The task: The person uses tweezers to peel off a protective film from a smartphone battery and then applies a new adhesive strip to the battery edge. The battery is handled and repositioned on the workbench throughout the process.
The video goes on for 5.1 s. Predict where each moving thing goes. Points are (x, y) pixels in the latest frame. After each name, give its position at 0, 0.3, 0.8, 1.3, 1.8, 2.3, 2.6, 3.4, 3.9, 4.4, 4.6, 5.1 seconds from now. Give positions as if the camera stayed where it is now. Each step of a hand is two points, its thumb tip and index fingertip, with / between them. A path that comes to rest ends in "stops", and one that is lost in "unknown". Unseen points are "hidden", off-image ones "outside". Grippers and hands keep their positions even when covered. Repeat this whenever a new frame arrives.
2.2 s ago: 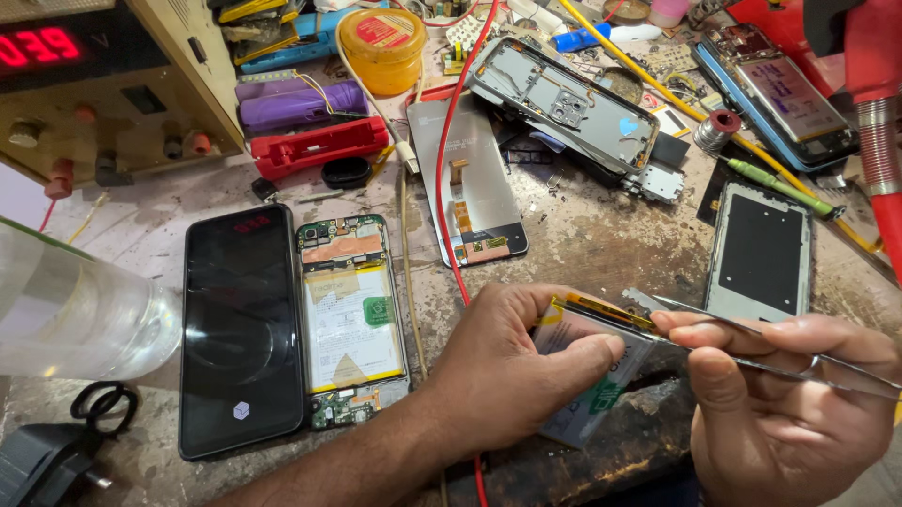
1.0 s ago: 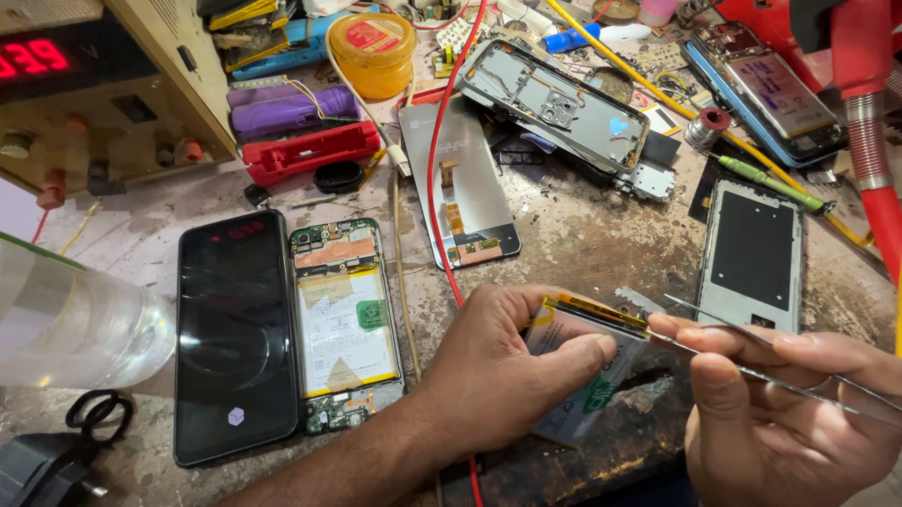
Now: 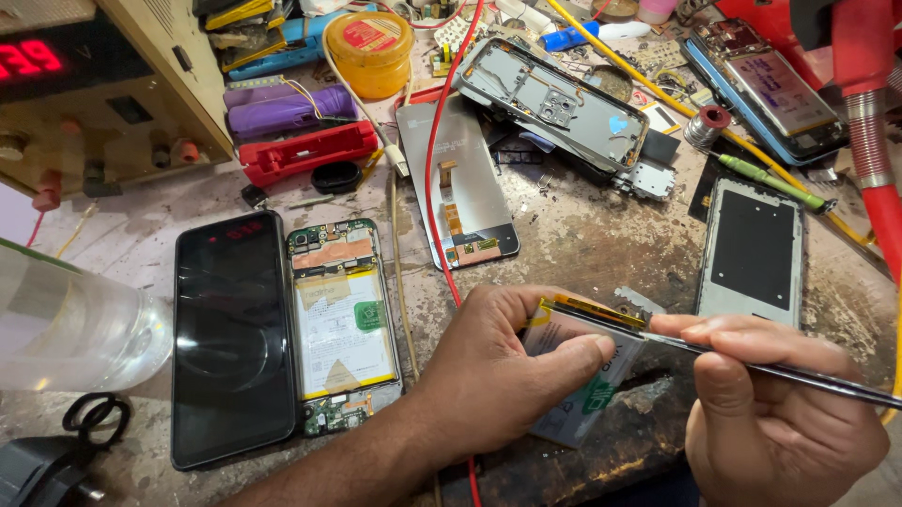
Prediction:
silver Vivo phone battery with yellow tape: (582, 370) (582, 368) (566, 389) (567, 390) (573, 397) stops
metal tweezers: (782, 370) (784, 365) (756, 402) (756, 391) (756, 386) (732, 398) (731, 400) (707, 391) (704, 391) (703, 389) (703, 389) (715, 385)
left hand: (606, 349)/(613, 345) (606, 349)/(617, 343) (602, 345)/(606, 343) (605, 357)/(602, 361) (611, 365)/(609, 370) (615, 376)/(609, 378) (616, 377)/(610, 379) (617, 378)/(616, 380) (617, 378)/(609, 382) (612, 375)/(611, 374) (613, 373)/(606, 378) (622, 367)/(624, 367)
right hand: (711, 350)/(722, 346) (714, 348)/(726, 351) (678, 358)/(709, 348) (686, 358)/(709, 349) (698, 367)/(729, 350) (680, 370)/(707, 357) (679, 374)/(708, 360) (647, 367)/(669, 351) (657, 369)/(682, 360) (651, 358)/(675, 355) (651, 353)/(674, 357) (653, 372)/(686, 363)

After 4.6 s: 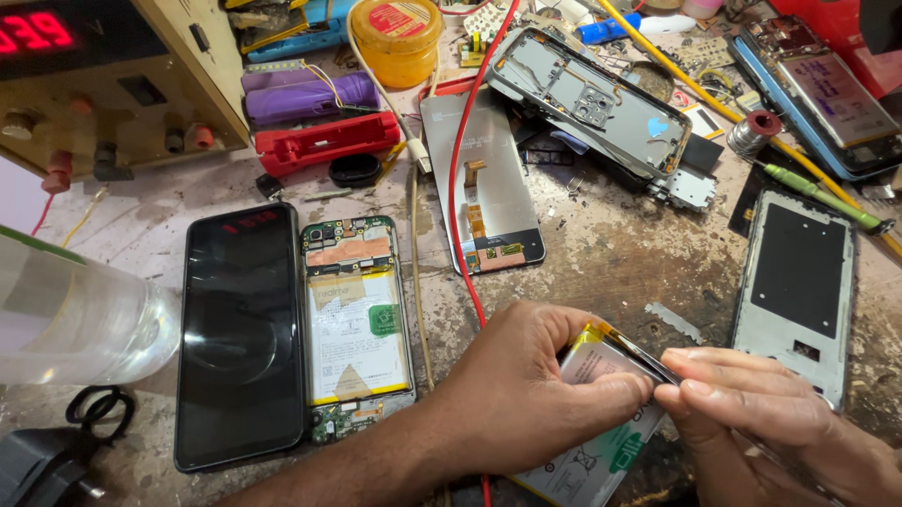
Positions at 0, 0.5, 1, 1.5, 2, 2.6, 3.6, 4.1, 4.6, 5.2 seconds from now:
silver Vivo phone battery with yellow tape: (592, 418) (593, 417) (600, 408) (596, 399) (593, 416) (595, 423) (582, 420) (558, 405) stops
metal tweezers: (733, 420) (749, 419) (798, 379) (791, 400) (799, 282) (776, 227) (807, 234) (795, 252) stops
small half razor blade: (674, 323) (674, 323) (674, 323) (674, 323) (674, 323) (674, 323) (674, 323) (665, 314) (652, 324) (655, 333)
left hand: (633, 392)/(624, 395) (644, 386)/(644, 385) (653, 390)/(645, 366) (630, 358)/(642, 371) (634, 388)/(623, 371) (644, 407)/(645, 391) (633, 406)/(626, 392) (615, 407)/(603, 383) (621, 415)/(603, 398) (614, 411)/(593, 388)
right hand: (674, 372)/(699, 379) (674, 392)/(712, 386) (742, 368)/(804, 335) (711, 360)/(766, 351) (730, 311)/(754, 203) (717, 300)/(707, 182) (778, 288)/(815, 218) (661, 318)/(646, 274) (662, 317)/(673, 302) (673, 343)/(668, 292)

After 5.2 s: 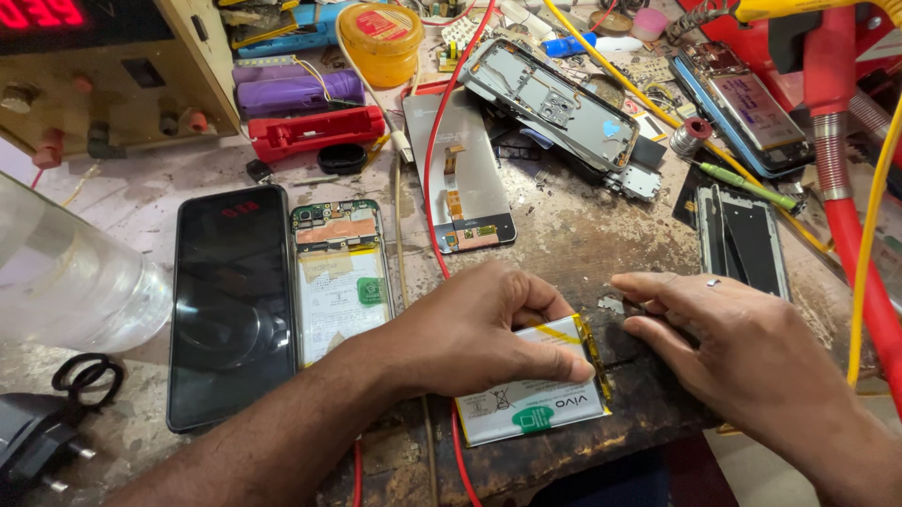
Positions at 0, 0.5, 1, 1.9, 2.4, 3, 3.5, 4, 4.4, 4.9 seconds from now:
small half razor blade: (612, 304) (627, 321) (610, 299) (633, 304) (615, 306) (623, 307) (616, 300) (624, 315) (621, 321) (619, 327)
left hand: (579, 382)/(560, 366) (582, 378)/(561, 334) (582, 382)/(569, 361) (578, 322)/(574, 347) (572, 320)/(568, 345) (578, 328)/(562, 358) (583, 338)/(568, 359) (585, 340)/(575, 353) (582, 328)/(570, 353) (583, 377)/(572, 361)
right hand: (630, 326)/(625, 280) (642, 347)/(599, 295) (629, 290)/(619, 262) (636, 304)/(638, 265) (623, 301)/(623, 277) (615, 310)/(601, 264) (606, 315)/(580, 261) (616, 329)/(587, 265) (649, 299)/(625, 287) (633, 328)/(611, 312)

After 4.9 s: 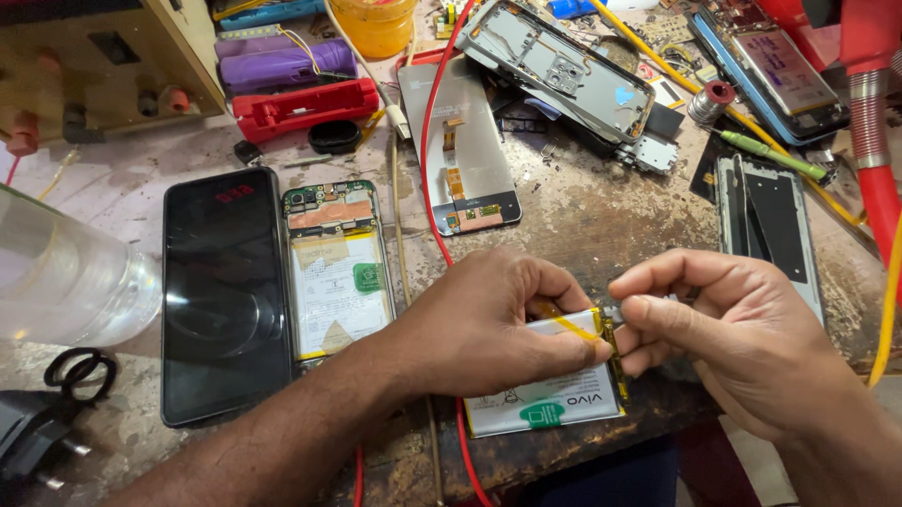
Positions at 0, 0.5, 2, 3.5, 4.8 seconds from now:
small half razor blade: (631, 307) (636, 303) (644, 301) (616, 321) (617, 325)
left hand: (594, 360)/(582, 343) (593, 360)/(580, 343) (598, 362)/(582, 345) (582, 337)/(591, 328) (587, 337)/(595, 328)
right hand: (646, 307)/(622, 291) (641, 301)/(619, 289) (640, 302)/(624, 292) (629, 333)/(635, 302) (631, 331)/(656, 286)

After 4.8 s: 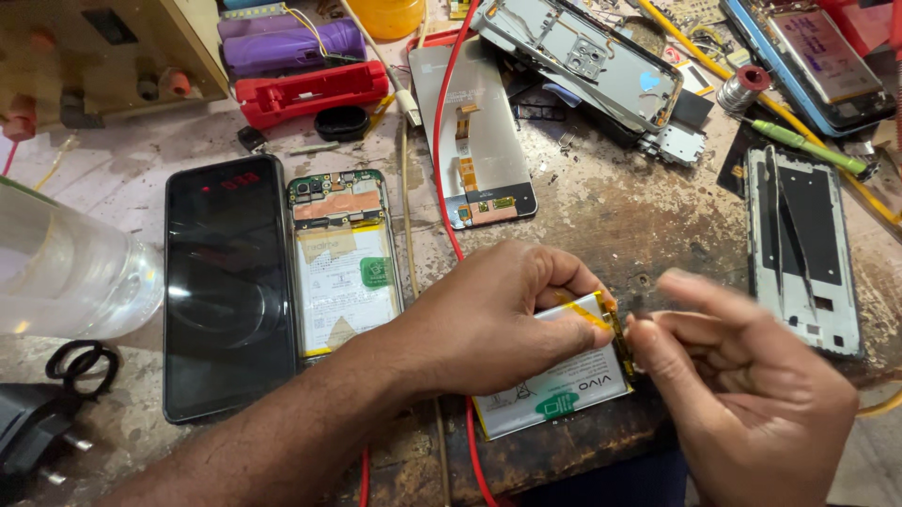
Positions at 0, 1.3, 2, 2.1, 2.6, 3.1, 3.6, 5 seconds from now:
silver Vivo phone battery with yellow tape: (550, 368) (546, 373) (553, 372) (556, 368) (591, 372) (604, 370) (605, 364) (575, 328)
small half razor blade: (631, 323) (647, 309) stops
left hand: (601, 336)/(609, 326) (597, 359)/(592, 305) (589, 348)/(594, 321) (594, 340)/(600, 320) (636, 357)/(637, 330) (646, 366)/(655, 335) (653, 357)/(660, 333) (593, 313)/(607, 240)
right hand: (647, 330)/(674, 284) (639, 311)/(641, 273) (629, 329)/(629, 306) (634, 336)/(641, 316) (664, 342)/(677, 316) (662, 342)/(678, 325) (672, 341)/(693, 329) (660, 334)/(651, 306)

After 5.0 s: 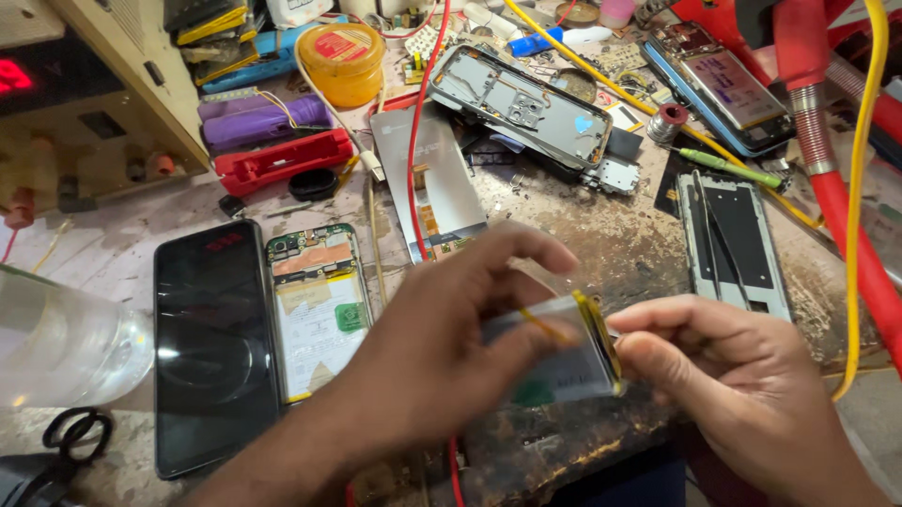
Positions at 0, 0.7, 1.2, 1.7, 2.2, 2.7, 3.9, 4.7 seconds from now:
silver Vivo phone battery with yellow tape: (550, 351) (566, 349) (573, 362) (599, 374) (599, 369) (587, 361) (591, 362) (601, 357)
metal tweezers: (716, 244) (777, 250) (744, 343) (743, 352) (746, 351) (748, 350) (746, 305) (752, 277)
left hand: (558, 335)/(563, 267) (573, 361)/(585, 329) (564, 375)/(586, 347) (590, 383)/(595, 365) (582, 381)/(600, 364) (568, 377)/(594, 347) (572, 377)/(591, 351) (588, 363)/(593, 346)
right hand: (633, 349)/(621, 322) (783, 274)/(787, 232) (794, 350)/(796, 325) (768, 350)/(780, 312) (751, 372)/(763, 353) (750, 350)/(762, 322) (694, 319)/(701, 292) (684, 304)/(690, 275)

